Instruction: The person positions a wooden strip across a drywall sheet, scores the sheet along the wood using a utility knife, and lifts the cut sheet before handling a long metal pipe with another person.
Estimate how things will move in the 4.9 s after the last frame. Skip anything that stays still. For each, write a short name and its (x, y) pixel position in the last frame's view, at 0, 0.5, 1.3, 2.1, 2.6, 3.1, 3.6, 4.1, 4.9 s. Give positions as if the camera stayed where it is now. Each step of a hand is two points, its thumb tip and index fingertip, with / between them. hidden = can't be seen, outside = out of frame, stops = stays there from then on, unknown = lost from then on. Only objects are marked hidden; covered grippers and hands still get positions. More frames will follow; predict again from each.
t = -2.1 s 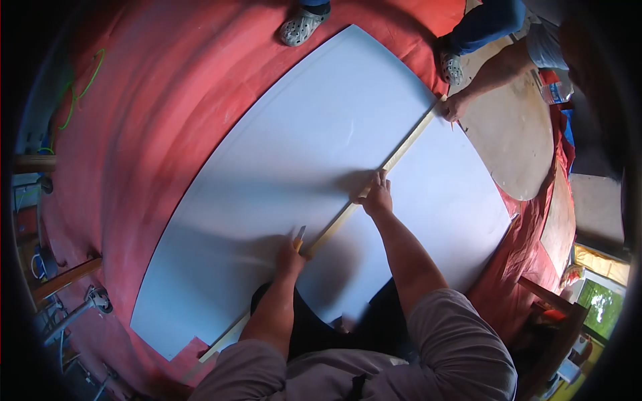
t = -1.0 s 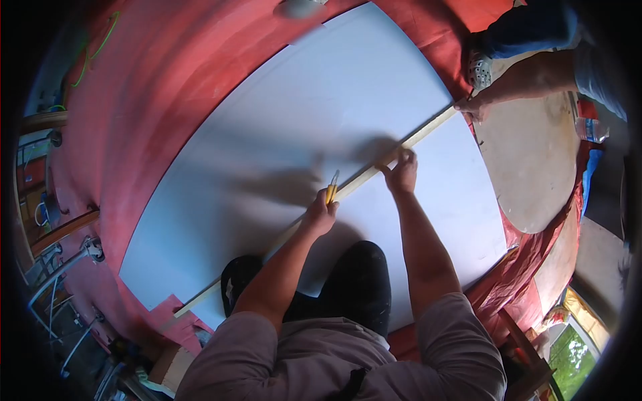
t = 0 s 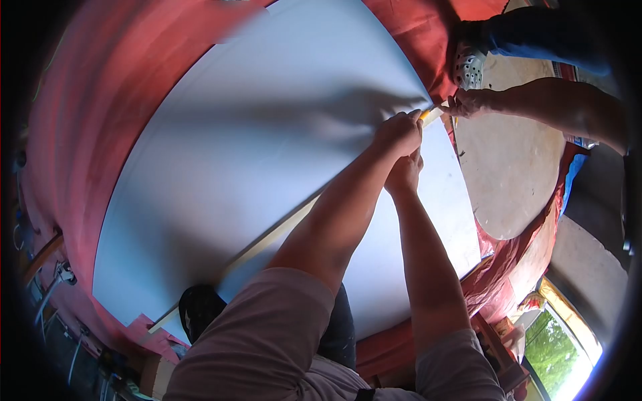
yellow utility knife: (425, 115) (431, 114) (429, 115) (429, 117) (391, 146) (337, 186) (343, 176) (423, 114) (389, 143)
long wooden strip: (306, 209) (311, 204) (307, 208) (309, 204) (397, 143) (345, 180) (339, 184) (272, 236) (400, 137)
left hand: (419, 121)/(415, 113) (425, 120)/(422, 114) (423, 121)/(421, 115) (422, 123)/(419, 121) (386, 153)/(383, 146) (328, 197)/(328, 188) (329, 189)/(331, 175) (417, 121)/(414, 112) (383, 149)/(381, 144)
right hand: (379, 158)/(398, 135) (380, 162)/(398, 143) (380, 160)/(399, 143) (379, 162)/(400, 146) (377, 158)/(408, 135) (367, 171)/(407, 136) (368, 169)/(407, 135) stops

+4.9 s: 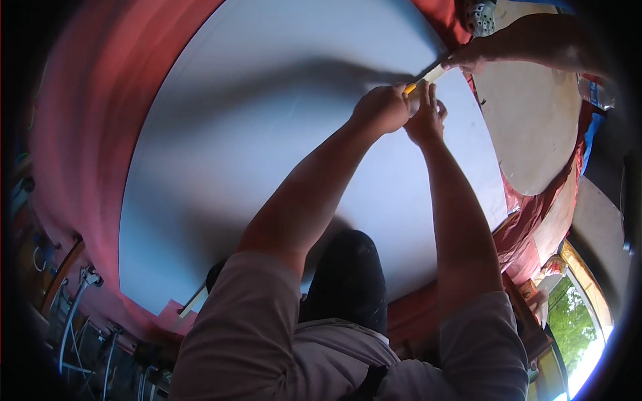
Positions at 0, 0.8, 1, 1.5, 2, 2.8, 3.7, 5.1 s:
yellow utility knife: (409, 88) (273, 220) (337, 133) (444, 59) (445, 57) (410, 88) (272, 217) (269, 201)
long wooden strip: (419, 84) (299, 193) (338, 158) (292, 198) (290, 201) (420, 82) (300, 191) (282, 212)
left hand: (404, 95)/(401, 90) (269, 228)/(268, 212) (323, 149)/(324, 133) (440, 63)/(433, 57) (440, 61)/(436, 56) (404, 96)/(400, 91) (273, 229)/(264, 215) (271, 219)/(259, 210)
right hand: (391, 116)/(426, 82) (390, 117)/(426, 81) (390, 118)/(427, 81) (396, 117)/(421, 87) (395, 116)/(420, 86) (391, 115)/(425, 81) (390, 114)/(424, 79) (298, 198)/(332, 157)

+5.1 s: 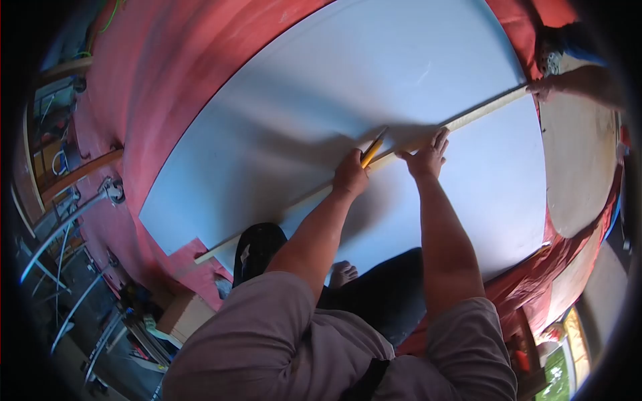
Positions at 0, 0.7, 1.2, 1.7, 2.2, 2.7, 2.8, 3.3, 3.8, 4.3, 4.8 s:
yellow utility knife: (372, 149) (379, 157) (391, 155) (379, 161) (303, 202) (390, 151) (391, 151) (357, 172) (303, 200) (392, 154) (333, 186)
long wooden strip: (381, 162) (381, 163) (398, 155) (381, 163) (365, 170) (394, 155) (395, 154) (371, 168) (385, 160) (399, 153) (379, 163)
left hand: (367, 166)/(358, 155) (370, 162)/(370, 157) (381, 156)/(383, 155) (369, 168)/(371, 163) (292, 207)/(295, 200) (380, 155)/(382, 152) (382, 154)/(383, 151) (348, 178)/(350, 173) (292, 205)/(296, 198) (383, 158)/(386, 153) (325, 191)/(328, 184)
right hand: (401, 153)/(440, 127) (394, 160)/(428, 133) (394, 161)/(429, 135) unknown

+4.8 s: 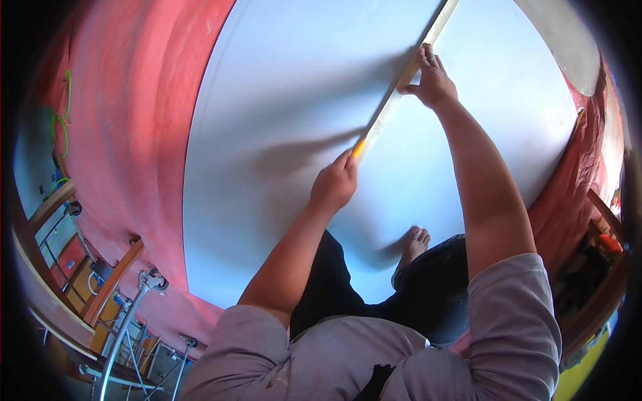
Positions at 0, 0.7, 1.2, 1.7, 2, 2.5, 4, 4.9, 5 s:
yellow utility knife: (358, 149) (320, 179) (316, 175) (313, 181) (251, 227) (239, 261) (321, 209) (291, 257) (303, 236)
long wooden strip: (391, 102) (373, 133) (369, 138) (352, 164) (342, 177) (341, 183) (347, 171) stops
left hand: (353, 159)/(352, 152) (330, 204)/(308, 188) (326, 201)/(306, 189) (323, 216)/(301, 194) (269, 244)/(247, 233) (247, 274)/(232, 262) (315, 219)/(320, 215) (287, 267)/(286, 255) (297, 246)/(299, 234)

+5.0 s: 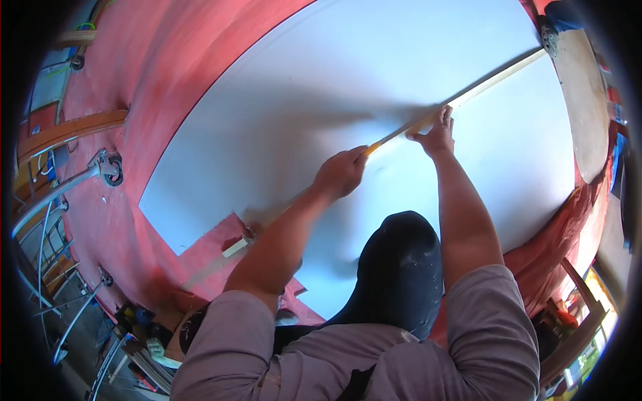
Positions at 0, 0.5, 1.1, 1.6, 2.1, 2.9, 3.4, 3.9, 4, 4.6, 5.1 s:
yellow utility knife: (373, 148) (401, 132) (313, 191) (304, 197) (348, 167) (277, 215) (284, 191) (273, 185) (278, 187) (287, 204) (284, 213)
long wooden strip: (421, 123) (422, 123) (415, 128) (413, 128) (413, 128) (413, 129) (408, 131) (404, 133) (399, 134) (364, 157) (361, 159)
left hand: (364, 155)/(363, 149) (393, 137)/(392, 135) (303, 200)/(305, 192) (294, 209)/(297, 198) (339, 174)/(338, 166) (270, 222)/(272, 212) (291, 207)/(273, 197) (291, 207)/(268, 198) (292, 209)/(270, 199) (285, 215)/(277, 203) (278, 221)/(280, 214)

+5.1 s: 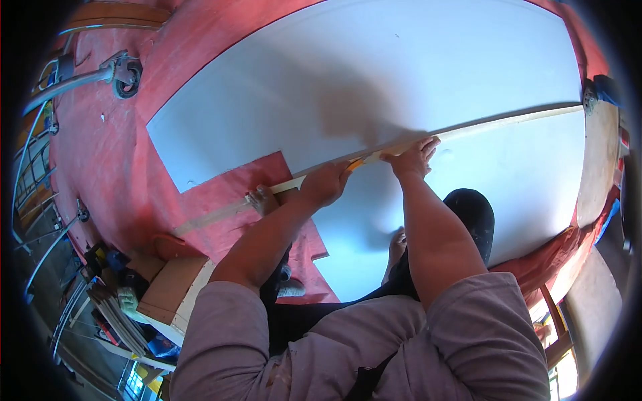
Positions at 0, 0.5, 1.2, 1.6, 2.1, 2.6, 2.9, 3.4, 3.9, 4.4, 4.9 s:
yellow utility knife: (355, 164) (336, 168) (280, 187) (325, 175) (353, 163) (353, 162) (343, 165) (320, 173) (285, 186) (312, 177) (354, 162)
left hand: (348, 172)/(346, 165) (329, 175)/(328, 167) (272, 192)/(274, 183) (317, 183)/(317, 176) (347, 170)/(345, 168) (347, 169)/(342, 171) (338, 171)/(334, 172) (313, 180)/(309, 180) (276, 192)/(276, 188) (302, 184)/(303, 179) (347, 166)/(344, 166)

